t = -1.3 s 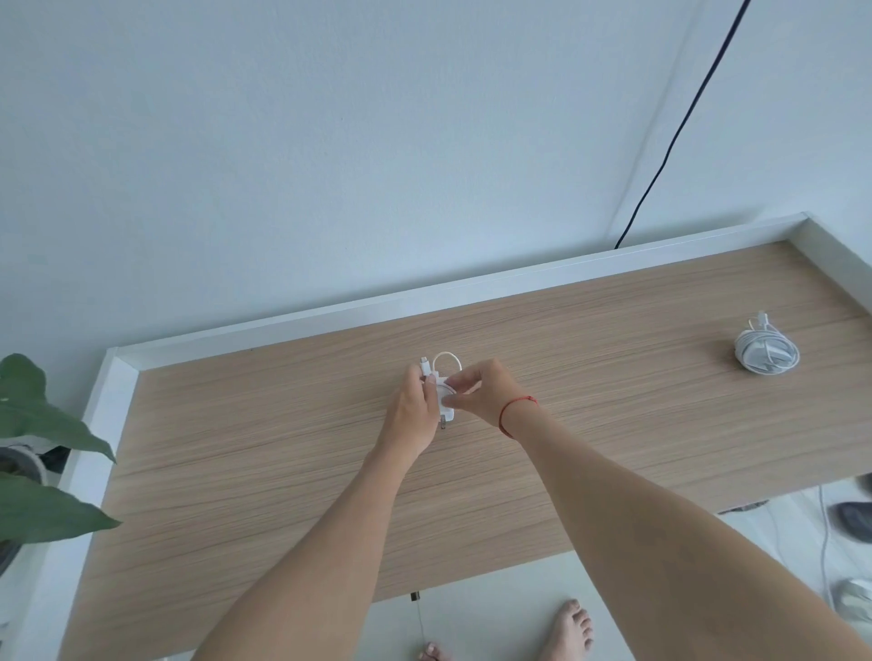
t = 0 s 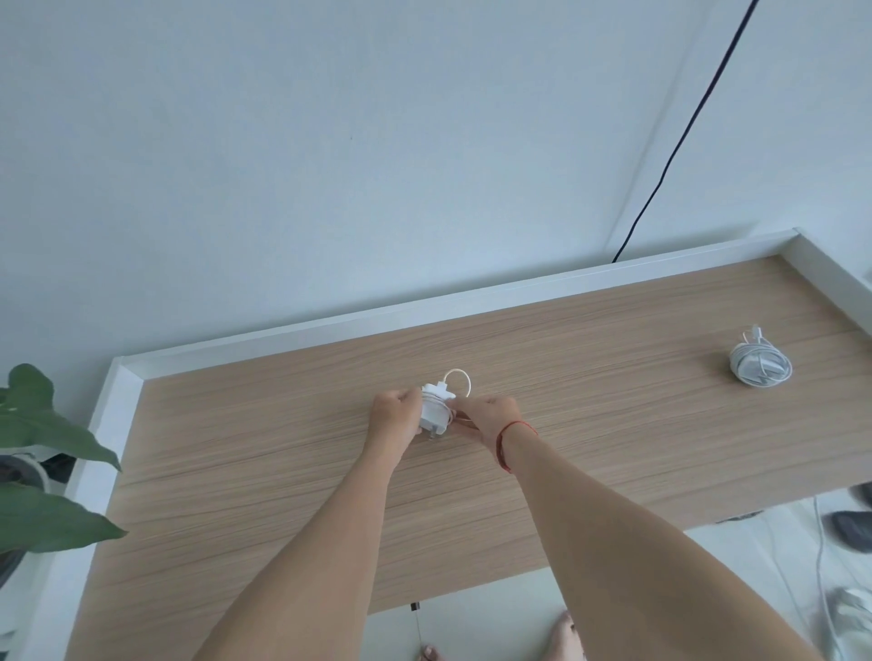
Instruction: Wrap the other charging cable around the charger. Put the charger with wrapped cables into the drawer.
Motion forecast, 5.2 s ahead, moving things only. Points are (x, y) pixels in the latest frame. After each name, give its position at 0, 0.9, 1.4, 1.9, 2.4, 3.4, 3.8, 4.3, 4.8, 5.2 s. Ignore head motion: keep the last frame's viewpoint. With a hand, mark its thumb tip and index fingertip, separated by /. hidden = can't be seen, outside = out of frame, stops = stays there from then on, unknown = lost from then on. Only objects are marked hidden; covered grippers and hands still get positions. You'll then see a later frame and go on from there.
white charger with looped cable: (435, 409) (671, 377) (675, 374) (714, 367) (711, 376) stops
white drawer with wooden front: hidden hidden hidden (578, 540) (578, 540) (527, 534) (536, 552) (538, 555) (570, 585) (570, 585)
left hand: (415, 392)/(428, 407) (691, 356)/(699, 364) (703, 354)/(710, 365) (671, 390)/(651, 406) (575, 571)/(558, 600) (457, 578)/(480, 562) (463, 627)/(488, 611) outside/(414, 653) outside (666, 522)/(625, 492)
right hand: (445, 409)/(448, 414) (720, 361)/(713, 359) (735, 356)/(717, 375) (744, 387)/(734, 401) (643, 574)/(636, 584) (623, 538)/(584, 543) (643, 582)/(597, 578) (720, 580)/(721, 561) outside (738, 515)/(733, 489)

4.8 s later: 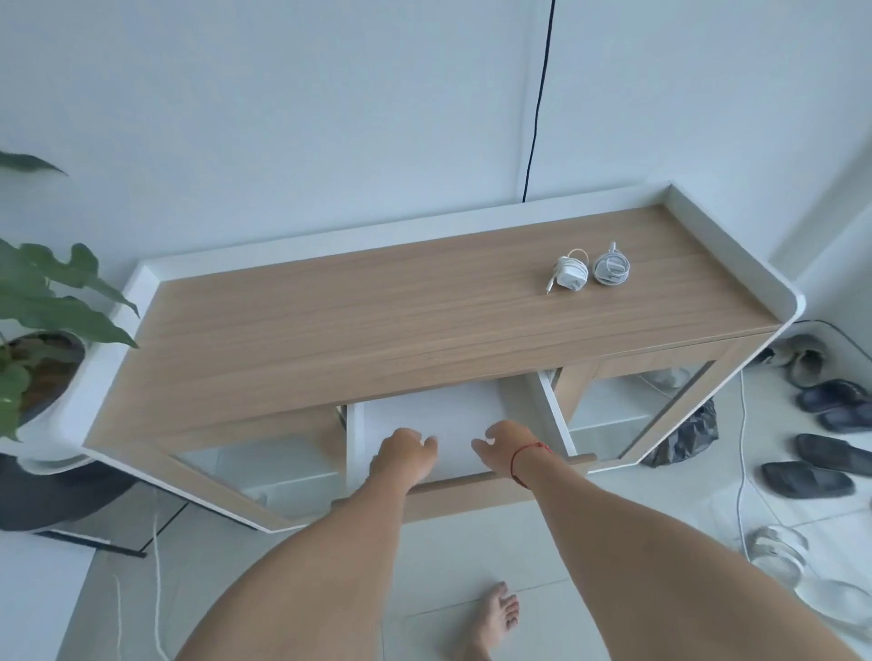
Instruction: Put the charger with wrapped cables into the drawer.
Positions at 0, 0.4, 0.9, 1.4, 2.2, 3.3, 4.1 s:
white charger with looped cable: (571, 273) (571, 273) (571, 270) (567, 279) (440, 403) (427, 480) (411, 420)
charger wrapped in grey-white cable: (610, 268) (610, 268) (608, 263) (604, 268) (490, 393) (480, 481) (463, 416)
left hand: (431, 437)/(428, 452) (481, 323)/(468, 319) (570, 260)/(545, 244) (582, 291)/(574, 266) (457, 430)/(448, 392) (442, 476)/(431, 465) (429, 446)/(398, 367)
right hand: (479, 440)/(487, 451) (529, 319)/(541, 316) (603, 258)/(621, 240) (593, 260)/(611, 257) (467, 394)/(493, 383) (476, 492)/(479, 495) (456, 435)/(470, 366)

